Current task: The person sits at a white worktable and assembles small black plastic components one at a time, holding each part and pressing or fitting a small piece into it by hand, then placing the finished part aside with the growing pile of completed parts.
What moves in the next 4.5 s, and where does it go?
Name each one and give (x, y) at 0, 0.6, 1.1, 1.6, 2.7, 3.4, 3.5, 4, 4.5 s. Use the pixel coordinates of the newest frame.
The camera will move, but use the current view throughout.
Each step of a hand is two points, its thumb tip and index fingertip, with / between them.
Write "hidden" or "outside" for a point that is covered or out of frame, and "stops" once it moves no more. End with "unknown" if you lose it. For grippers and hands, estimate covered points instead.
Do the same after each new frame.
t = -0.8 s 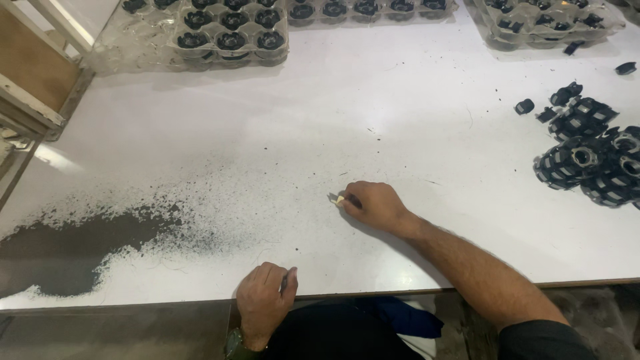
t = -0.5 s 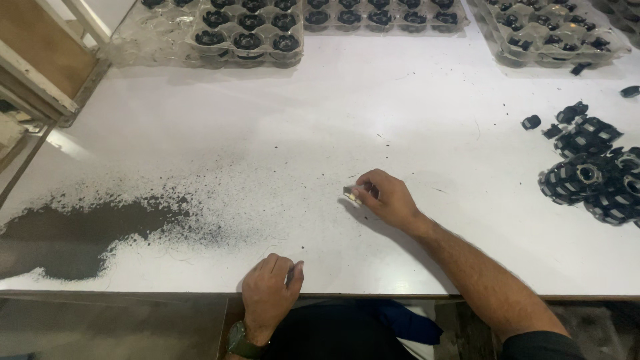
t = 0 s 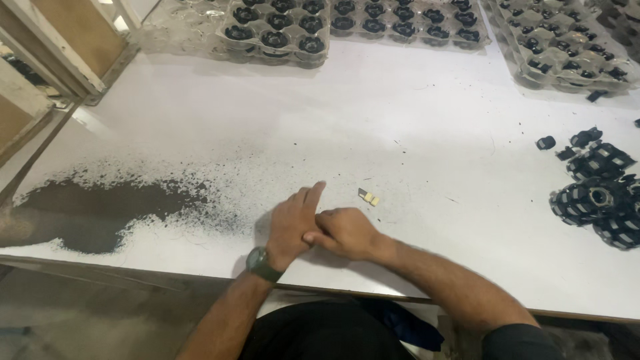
left hand: (324, 220)/(323, 185) (366, 201)/(358, 181) (360, 184)/(364, 165) (370, 199)/(377, 178) (358, 205)/(369, 178) (359, 207)/(373, 185) (360, 208)/(372, 187) (362, 213)/(375, 184) (366, 215)/(379, 186)
right hand: (307, 238)/(326, 235) (336, 217)/(349, 211) (354, 186)/(349, 180) (381, 170)/(362, 177) (370, 172)/(360, 182) (368, 177)/(361, 186) (370, 178)/(364, 189) (378, 173)/(366, 190) (380, 172)/(367, 186)

